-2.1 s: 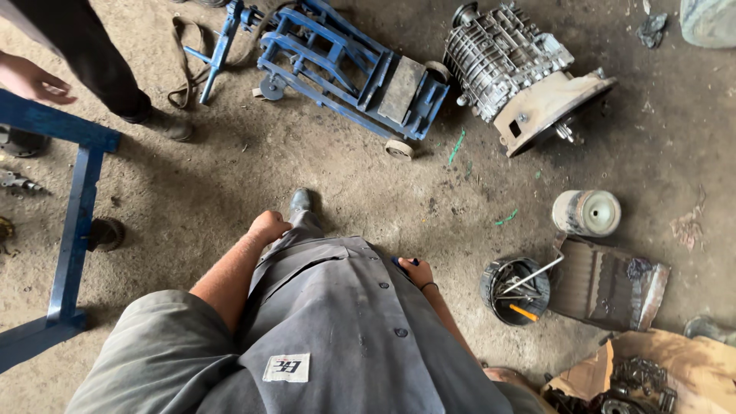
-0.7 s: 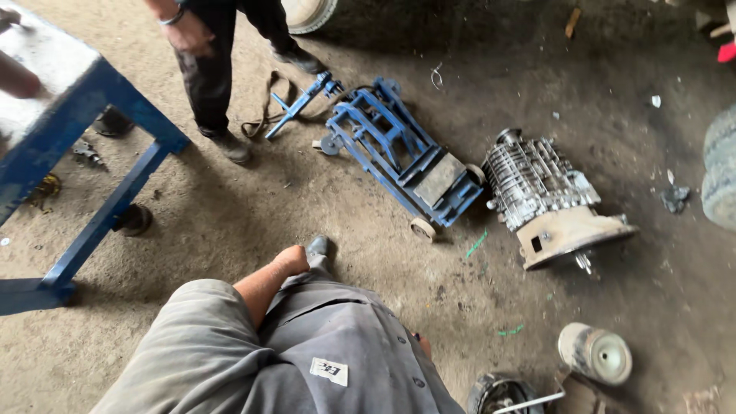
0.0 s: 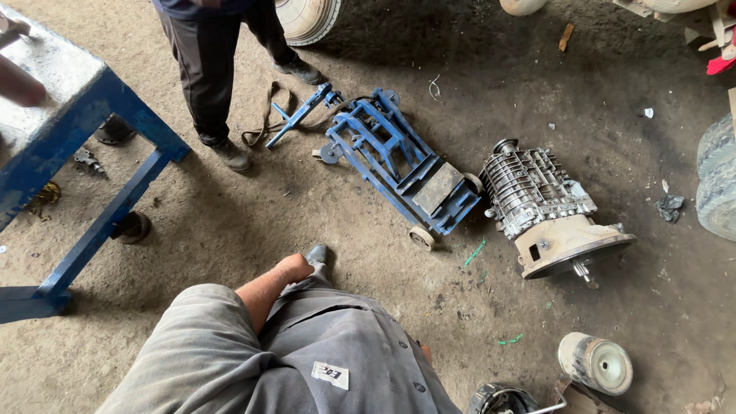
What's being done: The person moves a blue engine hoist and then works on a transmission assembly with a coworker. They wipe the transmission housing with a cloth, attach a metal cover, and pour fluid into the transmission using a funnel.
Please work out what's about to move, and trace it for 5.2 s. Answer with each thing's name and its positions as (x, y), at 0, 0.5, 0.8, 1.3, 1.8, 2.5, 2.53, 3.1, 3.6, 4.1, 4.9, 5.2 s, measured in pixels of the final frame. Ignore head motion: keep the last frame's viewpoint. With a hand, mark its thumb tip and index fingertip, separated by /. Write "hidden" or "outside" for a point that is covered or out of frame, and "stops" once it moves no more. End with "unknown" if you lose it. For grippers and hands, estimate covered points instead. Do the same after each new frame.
blue cloth: hidden hidden hidden hidden (410, 360) outside outside outside outside outside outside outside
left hand: (310, 270)/(304, 275) (311, 277)/(304, 277) (313, 274)/(309, 281) (311, 273)/(307, 269) (291, 212)/(290, 211) (434, 317)/(422, 310) (423, 310)/(410, 305) (522, 318)/(521, 318) (554, 362)/(551, 360) (596, 412)/(589, 409) (628, 394)/(621, 389) (651, 385)/(640, 381)
right hand: (402, 330)/(402, 335) (404, 328)/(404, 334) (404, 335)/(404, 340) (403, 332)/(405, 333) (407, 353)/(409, 361) outside outside outside outside outside outside outside

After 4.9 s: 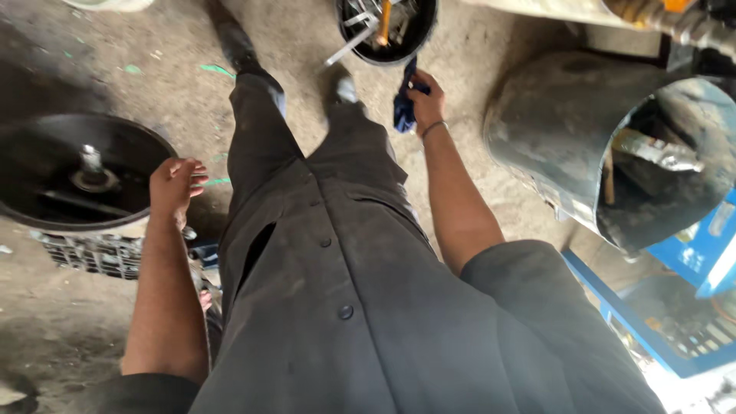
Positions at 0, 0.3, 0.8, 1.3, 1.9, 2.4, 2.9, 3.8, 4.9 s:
blue cloth: (405, 103) (377, 112) (299, 74) (296, 79) (297, 69) outside outside outside hidden
left hand: (195, 166)/(200, 169) (126, 121)/(139, 126) (18, 91)/(36, 95) (24, 88)/(41, 95) (18, 50)/(30, 58) outside/(14, 11) (48, 19)/(59, 30) (49, 17)/(70, 26) outside/(13, 95)
right hand: (409, 96)/(413, 77) (364, 83)/(371, 92) (273, 32)/(286, 42) (270, 33)/(284, 46) (269, 20)/(279, 34) (310, 10)/(322, 17) outside outside outside

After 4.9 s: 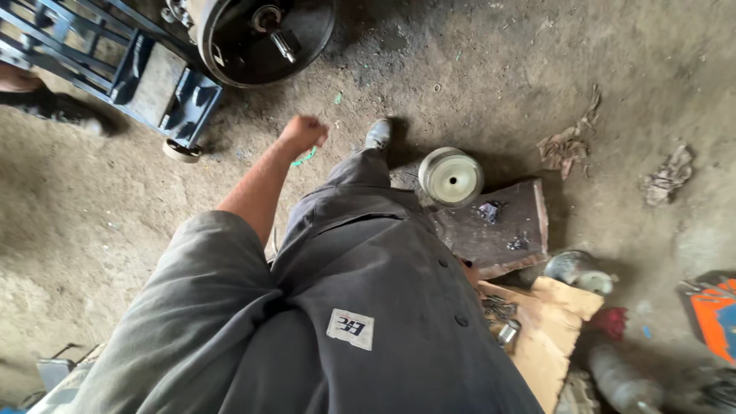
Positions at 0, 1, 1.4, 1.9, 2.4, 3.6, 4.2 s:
blue cloth: hidden (614, 165) (665, 75) (529, 79) (584, 49) (408, 37) (313, 142)
left hand: (325, 130)/(321, 139) (373, 126)/(375, 136) (434, 185)/(436, 190) (426, 177)/(429, 185) (371, 92)/(366, 95) (416, 225)/(424, 228) (332, 300)/(339, 297)
right hand: (452, 249)/(455, 248) (610, 138)/(603, 146) (648, 45)/(651, 47) (526, 82)/(528, 70) (566, 61)/(568, 53) (384, 50)/(386, 45) (299, 149)/(300, 147)

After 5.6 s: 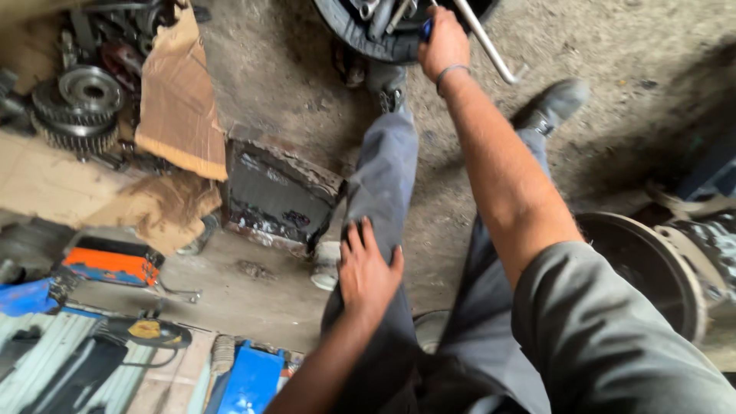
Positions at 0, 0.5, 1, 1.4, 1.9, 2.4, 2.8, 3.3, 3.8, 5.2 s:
blue cloth: (427, 30) (405, 38) (567, 301) (712, 399) outside outside outside outside outside outside
metal tool with green tip: hidden (395, 6) (655, 217) outside outside outside outside outside outside outside
left hand: (398, 249)/(361, 218) (389, 237)/(355, 207) (427, 246)/(395, 210) (600, 295)/(553, 272) outside unknown
right hand: (427, 46)/(431, 20) (402, 51)/(412, 48) (588, 269)/(578, 260) outside outside outside outside outside outside outside

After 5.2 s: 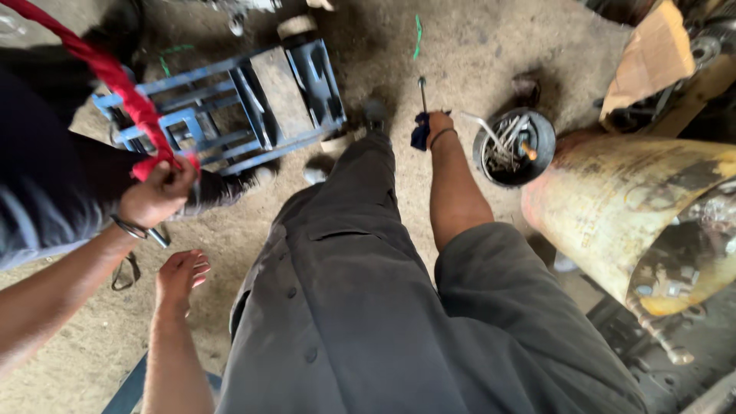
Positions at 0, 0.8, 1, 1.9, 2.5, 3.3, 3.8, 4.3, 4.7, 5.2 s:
blue cloth: (421, 131) (300, 73) (264, 63) (281, 65) (383, 105) (399, 116) (377, 144) (504, 83) (596, 45) outside
metal tool with green tip: (423, 95) (250, 32) (200, 26) (224, 21) (338, 77) (366, 95) (312, 103) (308, 3) (371, 32) outside
left hand: (194, 253)/(199, 252) (240, 229)/(244, 224) (253, 247)/(257, 243) (274, 237)/(279, 236) (271, 229)/(275, 229) (268, 215)/(276, 222) (343, 120)/(353, 131) (327, 40)/(340, 46) (381, 50)/(370, 63) outside
right hand: (424, 110)/(421, 110) (267, 54)/(273, 59) (229, 38)/(229, 41) (257, 46)/(250, 50) (362, 100)/(375, 91) (382, 119)/(397, 114) (363, 142)/(363, 141) (495, 80)/(490, 85) (595, 21)/(591, 32) outside

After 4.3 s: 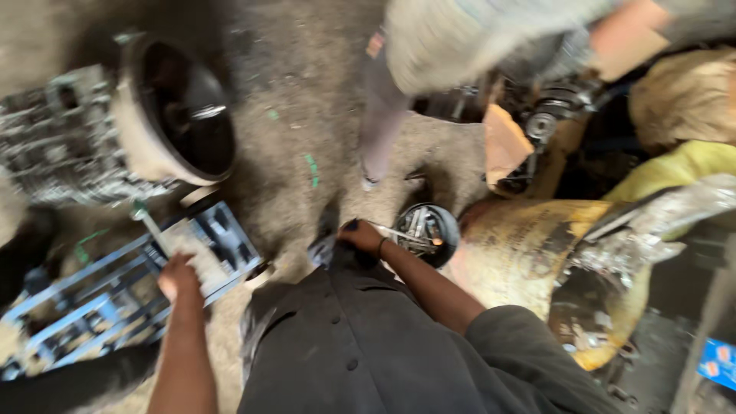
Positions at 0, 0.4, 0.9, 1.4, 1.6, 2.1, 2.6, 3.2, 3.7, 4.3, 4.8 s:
blue cloth: (348, 233) (415, 183) outside outside outside (273, 16) (306, 41) (184, 47) (193, 128) (227, 168) (235, 170)
metal tool with green tip: (153, 231) (230, 219) (250, 125) (233, 98) (252, 117) (274, 81) (313, 50) (258, 87) stops
transmission assembly: (115, 132) (115, 132) (115, 132) (115, 132) (115, 132) (115, 132) (115, 132) (115, 132) (115, 132) (168, 113) (190, 107)
left hand: (178, 253)/(194, 250) (241, 232)/(236, 243) (253, 137)/(251, 148) (241, 112)/(239, 122) (264, 120)/(267, 129) (305, 78)/(298, 84) (317, 65)/(314, 68) (262, 165)/(270, 158) (221, 196)/(231, 179) (205, 183)/(214, 173) (221, 170)/(230, 158)
right hand: (339, 234)/(339, 237) (407, 168)/(408, 174) outside outside outside (253, 22)/(252, 28) (295, 48)/(296, 47) (167, 39)/(171, 40) (175, 109)/(176, 118) (201, 151)/(207, 151) (211, 142)/(210, 151)

